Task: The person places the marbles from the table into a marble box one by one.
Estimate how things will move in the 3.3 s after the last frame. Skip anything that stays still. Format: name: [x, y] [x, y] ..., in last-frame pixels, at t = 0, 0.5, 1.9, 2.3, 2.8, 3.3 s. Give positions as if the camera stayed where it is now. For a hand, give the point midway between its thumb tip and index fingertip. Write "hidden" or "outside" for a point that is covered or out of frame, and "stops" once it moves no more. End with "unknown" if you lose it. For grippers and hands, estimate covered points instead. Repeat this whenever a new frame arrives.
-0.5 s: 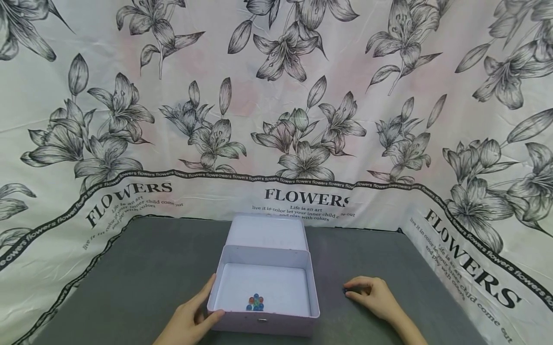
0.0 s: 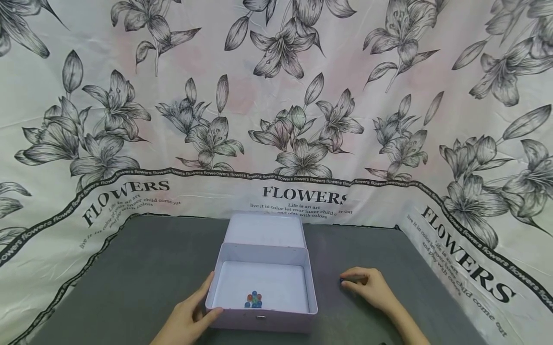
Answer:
blue glass marble: [340, 280] [342, 242] [276, 222] [262, 229] [247, 252] [242, 274]
right hand: [344, 278] [345, 242] [282, 222] [268, 229] [251, 252] [248, 273]

